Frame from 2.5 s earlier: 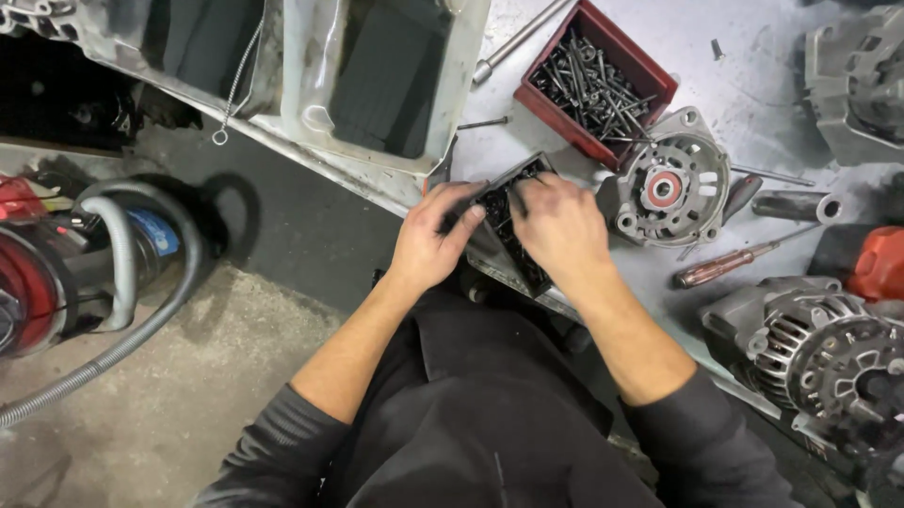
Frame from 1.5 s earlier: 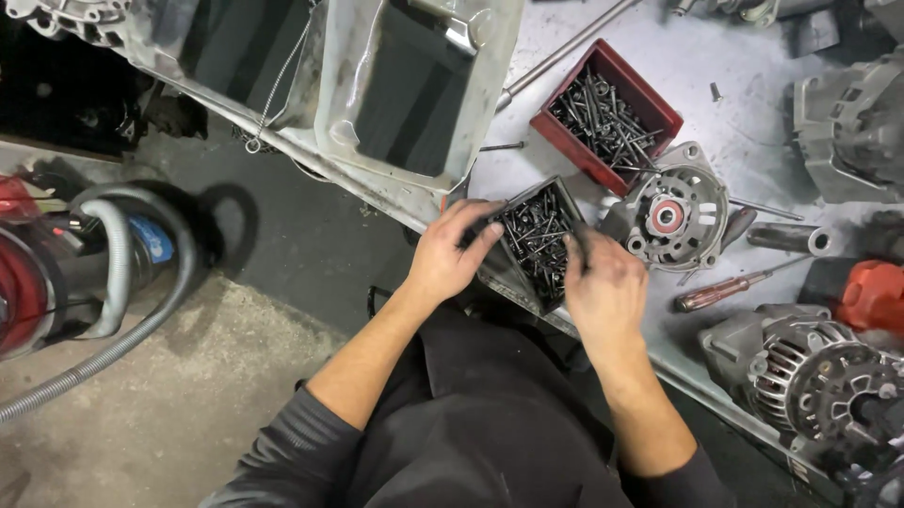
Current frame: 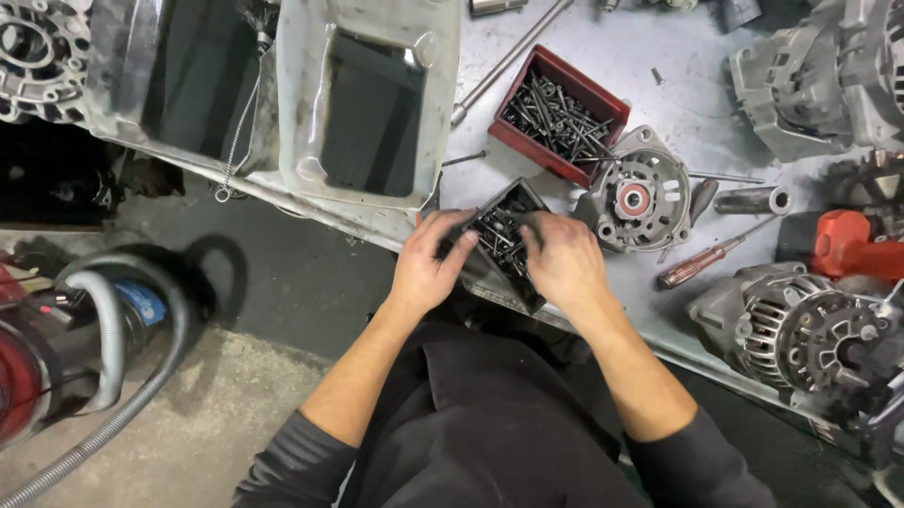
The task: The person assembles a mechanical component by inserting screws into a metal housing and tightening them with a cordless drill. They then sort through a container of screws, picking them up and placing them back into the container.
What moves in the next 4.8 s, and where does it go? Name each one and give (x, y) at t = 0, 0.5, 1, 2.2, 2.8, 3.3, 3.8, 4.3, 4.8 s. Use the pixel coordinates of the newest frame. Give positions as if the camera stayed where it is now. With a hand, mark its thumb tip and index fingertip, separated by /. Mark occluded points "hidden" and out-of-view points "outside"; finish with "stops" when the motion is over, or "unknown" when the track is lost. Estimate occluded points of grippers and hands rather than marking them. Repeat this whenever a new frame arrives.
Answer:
black plastic bin of screws: (508, 243) (511, 236) (527, 240) (530, 258) (532, 251) stops
left hand: (474, 235)/(471, 213) (477, 235)/(475, 210) (501, 223)/(506, 207) (490, 239)/(491, 222) (491, 226)/(488, 211) (480, 216)/(477, 208) (490, 214)/(503, 193) (518, 253)/(516, 228) (545, 291)/(546, 245)
right hand: (527, 229)/(530, 222) (522, 239)/(527, 234) (542, 254)/(544, 246) (574, 320)/(574, 304) (578, 327)/(580, 312) (586, 340)/(588, 324) (572, 311)/(575, 295) (533, 274)/(538, 262) (586, 321)/(589, 308)

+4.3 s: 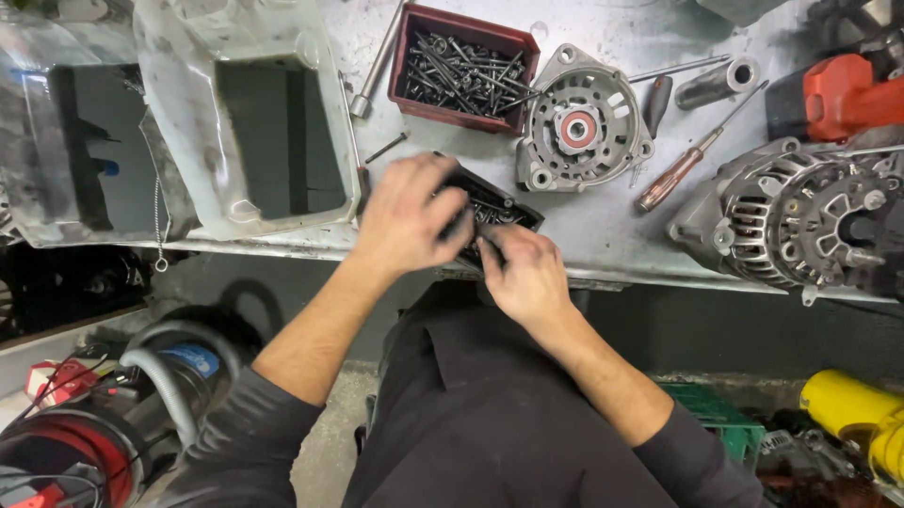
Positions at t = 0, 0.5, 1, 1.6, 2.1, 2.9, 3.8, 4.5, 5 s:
long thin screw: (543, 248) (547, 246) (556, 234) (532, 236) hidden hidden (537, 247) (585, 258) (543, 246)
left hand: (467, 228)/(455, 204) (512, 253)/(496, 207) (510, 247)/(485, 214) (493, 255)/(483, 211) (492, 256)/(478, 220) (495, 253)/(475, 238) (504, 256)/(483, 227) (524, 284)/(528, 267) (469, 211)/(464, 192)
right hand: (490, 242)/(492, 228) (563, 268)/(563, 253) (553, 249)/(558, 235) (538, 259)/(540, 243) (519, 234)/(519, 218) (520, 233)/(517, 213) (552, 263)/(551, 249) (603, 278)/(603, 266) (555, 265)/(560, 247)

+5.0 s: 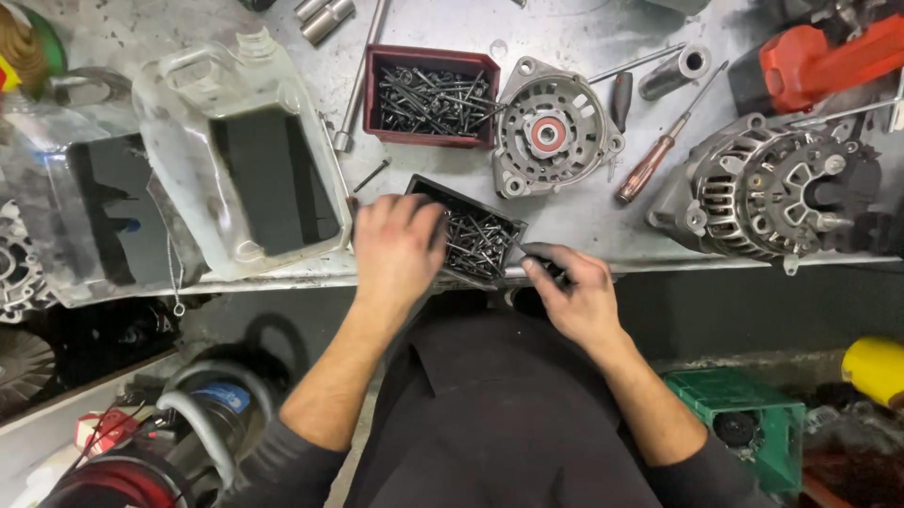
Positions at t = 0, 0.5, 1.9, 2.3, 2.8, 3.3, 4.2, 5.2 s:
black plastic bin of screws: (458, 234) (467, 240) (450, 238) (449, 238) (454, 234) (447, 238) (442, 251) (444, 246)
long thin screw: (520, 248) hidden hidden hidden hidden hidden (527, 231) (492, 237)
left hand: (443, 223)/(435, 205) (482, 299)/(484, 198) (448, 269)/(441, 240) (452, 266)/(440, 243) (459, 274)/(443, 253) (457, 274)/(441, 259) (465, 288)/(439, 255) (500, 280)/(434, 217)
right hand: (533, 265)/(537, 247) (503, 253)/(506, 241) (484, 245)/(486, 233) (474, 266)/(473, 252) (500, 233)/(502, 222) (487, 259)/(487, 247) (538, 255)/(537, 242) (506, 245)/(505, 236)

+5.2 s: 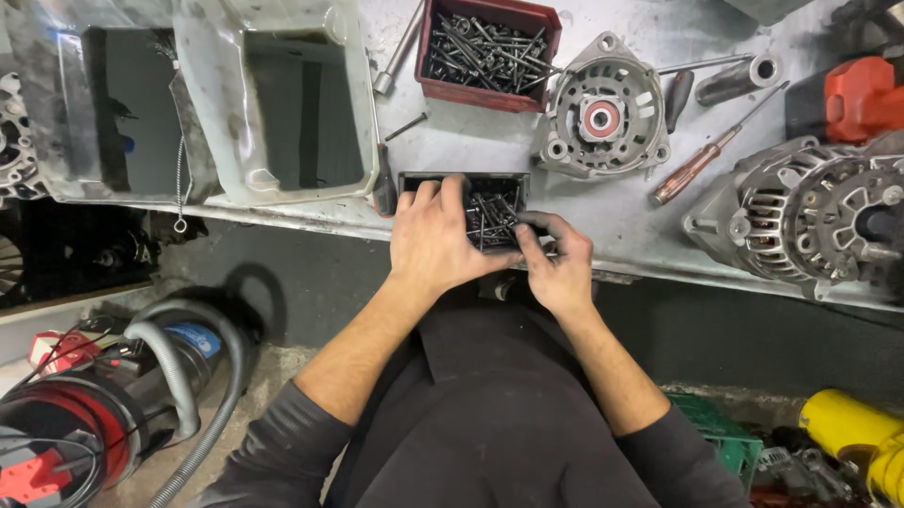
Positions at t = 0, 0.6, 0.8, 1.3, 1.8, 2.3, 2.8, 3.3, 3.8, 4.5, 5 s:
black plastic bin of screws: (463, 214) (461, 216) (457, 215) (470, 212) (480, 204) (477, 206) (475, 209) (474, 216) (478, 207) stops
long thin screw: (511, 216) (542, 218) (542, 218) (543, 224) (542, 218) (522, 231) (525, 230) (529, 222) (532, 215) hidden hidden
left hand: (513, 260)/(459, 182) (496, 229)/(460, 190) (494, 232)/(467, 192) (499, 237)/(481, 201) (506, 228)/(480, 210) (497, 236)/(478, 225) (495, 229)/(473, 217) (490, 244)/(475, 233) (497, 229)/(481, 221) (499, 245)/(475, 247) (497, 247)/(475, 250)
right hand: (524, 227)/(525, 217) (561, 234)/(559, 225) (561, 235)/(559, 227) (560, 236)/(555, 230) (554, 236)/(552, 228) (531, 245)/(538, 232) (533, 237)/(538, 231) (530, 242)/(535, 236) (535, 236)/(539, 231) (511, 221)/(510, 206) (503, 227)/(502, 213)

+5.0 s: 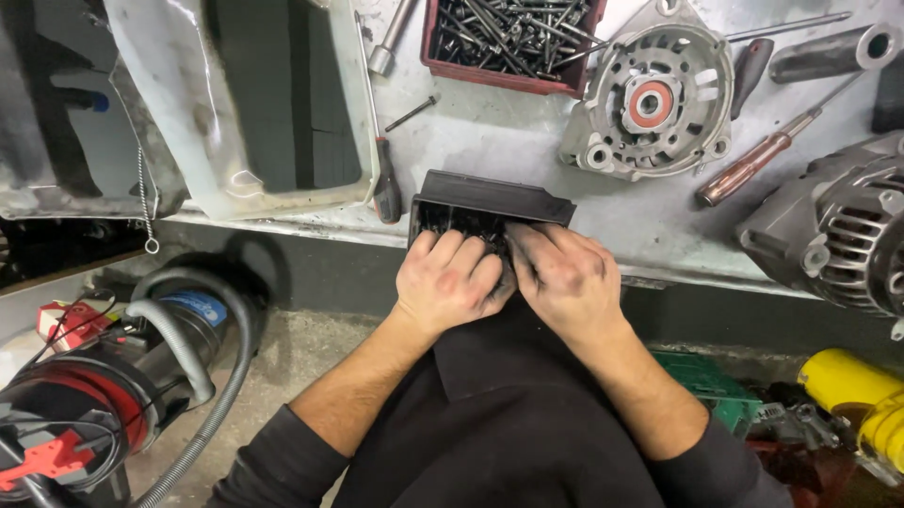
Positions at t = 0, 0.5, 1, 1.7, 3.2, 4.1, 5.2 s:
black plastic bin of screws: (487, 226) (489, 229) (489, 229) (477, 222) (471, 205) (465, 210) (516, 196)
alternator housing with red bearing: (653, 96) (653, 96) (653, 96) (653, 96) outside outside outside
left hand: (506, 268)/(481, 274) (505, 272)/(480, 278) (507, 259)/(481, 266) (485, 252)/(466, 201) (462, 254)/(453, 158) (469, 264)/(388, 155) (525, 189)/(422, 129)
right hand: (514, 247)/(513, 232) (517, 266)/(514, 250) (556, 273)/(561, 258) (559, 221)/(562, 203) (606, 18)/outside (515, 260)/(533, 141) (566, 195)/(576, 174)

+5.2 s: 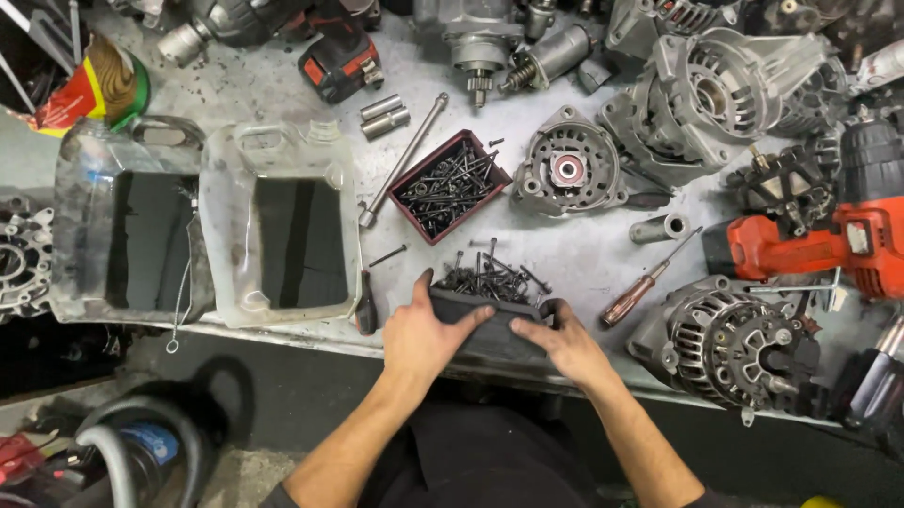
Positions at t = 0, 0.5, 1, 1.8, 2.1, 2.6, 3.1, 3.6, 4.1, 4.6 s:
black plastic bin of screws: (487, 322) (489, 338) (490, 346) (495, 346) (495, 343) (494, 348) (496, 347) (497, 351) stops
pile of loose screws and nuts: (487, 278) (486, 284) (512, 281) stops
left hand: (491, 311)/(420, 269) (487, 347)/(431, 290) (483, 374)/(445, 313) (482, 384)/(446, 325) (483, 387)/(445, 324) (483, 391)/(447, 328) (485, 389)/(450, 330) stops
right hand: (526, 324)/(535, 311) (513, 367)/(555, 314) (514, 394)/(550, 324) (565, 380)/(571, 367) (566, 382)/(571, 371) (566, 398)/(565, 371) (555, 370)/(553, 345) (575, 364)/(572, 349) (536, 376)/(531, 356) (536, 377)/(533, 359)

